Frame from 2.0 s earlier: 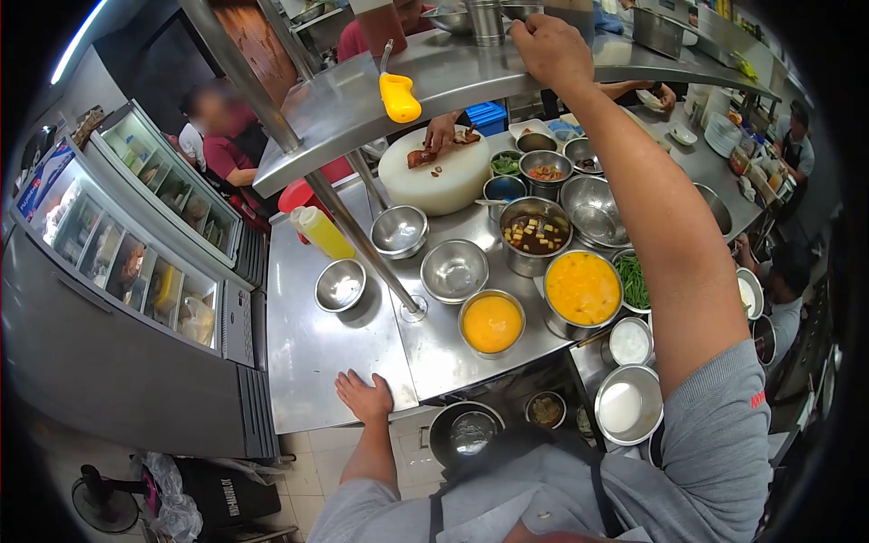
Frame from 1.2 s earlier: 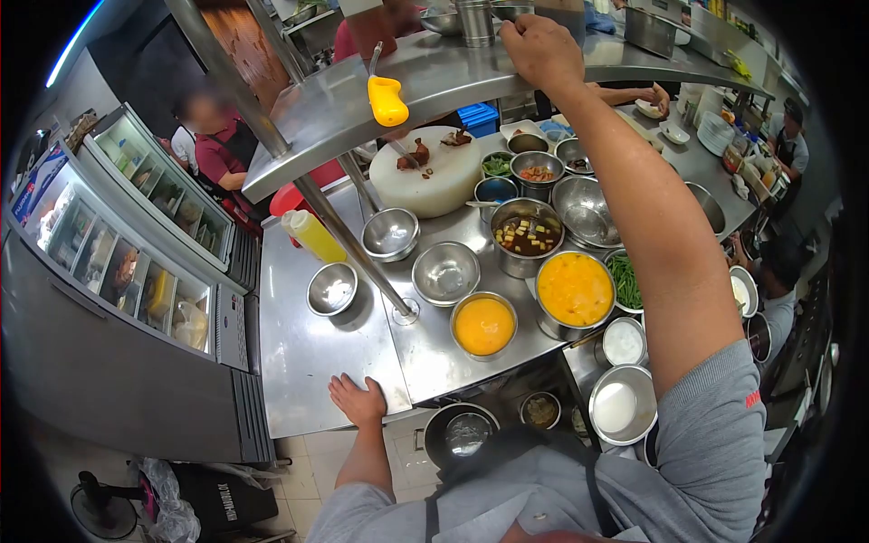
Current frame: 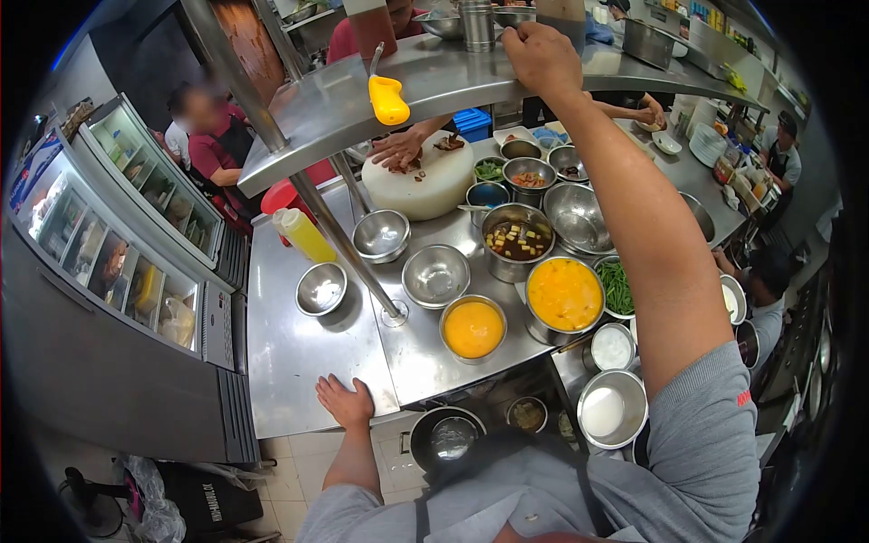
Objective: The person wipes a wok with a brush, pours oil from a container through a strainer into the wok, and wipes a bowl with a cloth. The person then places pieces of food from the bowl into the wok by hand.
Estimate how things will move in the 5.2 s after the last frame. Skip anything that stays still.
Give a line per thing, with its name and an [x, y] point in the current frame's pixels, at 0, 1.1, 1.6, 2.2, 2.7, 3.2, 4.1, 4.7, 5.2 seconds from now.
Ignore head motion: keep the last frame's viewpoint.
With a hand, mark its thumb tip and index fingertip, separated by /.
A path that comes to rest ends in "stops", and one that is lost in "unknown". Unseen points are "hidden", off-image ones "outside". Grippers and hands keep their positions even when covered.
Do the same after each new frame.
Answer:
right hand: [508, 26]/[519, 40] [509, 27]/[519, 42] [510, 27]/[520, 41] [509, 27]/[518, 39] [509, 27]/[519, 38] [512, 30]/[517, 39] [526, 35]/[521, 44] [512, 32]/[515, 38] [514, 27]/[522, 37]

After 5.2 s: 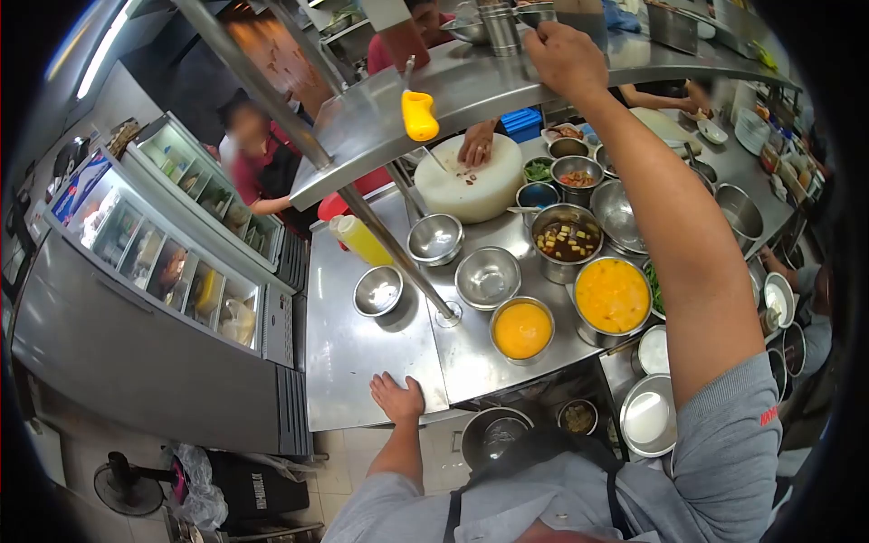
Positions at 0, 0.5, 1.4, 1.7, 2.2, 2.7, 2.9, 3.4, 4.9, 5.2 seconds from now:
left hand: [407, 379]/[382, 373] [408, 379]/[384, 373] [408, 379]/[384, 374] [407, 378]/[383, 373] [406, 378]/[382, 373] [381, 394]/[358, 396] [344, 414]/[343, 429] [344, 420]/[366, 416] [376, 429]/[375, 423] [374, 431]/[374, 426]

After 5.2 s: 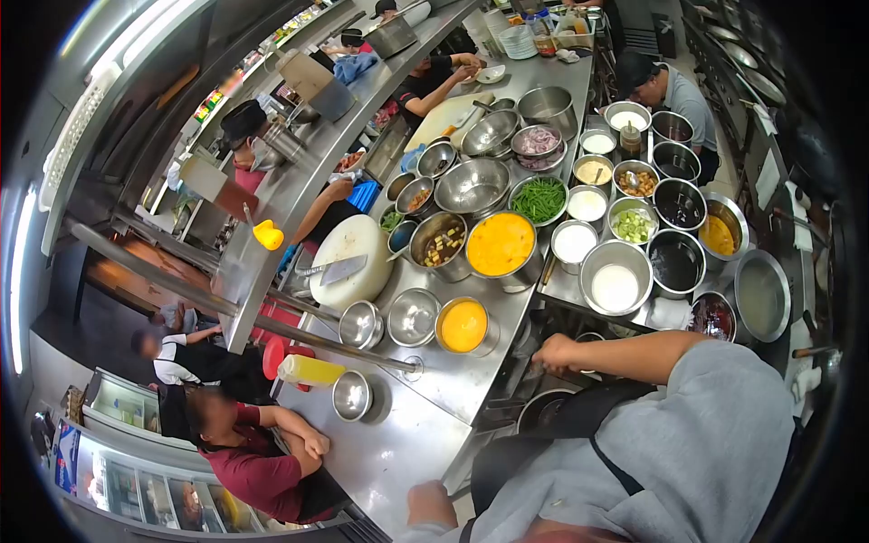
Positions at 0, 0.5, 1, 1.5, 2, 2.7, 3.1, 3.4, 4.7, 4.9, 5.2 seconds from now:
small steel pot of beaten egg: [464, 326] [464, 326] [464, 326] [462, 319] [458, 290] stops
left hand: [441, 498]/[439, 495] [418, 495]/[422, 493] [407, 513]/[424, 501] [404, 519]/[421, 507] [406, 518]/[421, 507] [402, 516]/[422, 508] [436, 495]/[431, 504] [409, 504]/[424, 495] [405, 517]/[423, 503] stops
right hand: [528, 356]/[540, 362] [514, 297]/[510, 309] [502, 313]/[512, 316] [473, 325]/[469, 343] [468, 296]/[465, 311] [523, 292]/[526, 305] [535, 302]/[525, 318] [514, 329]/[528, 327] [520, 327]/[528, 321] stops

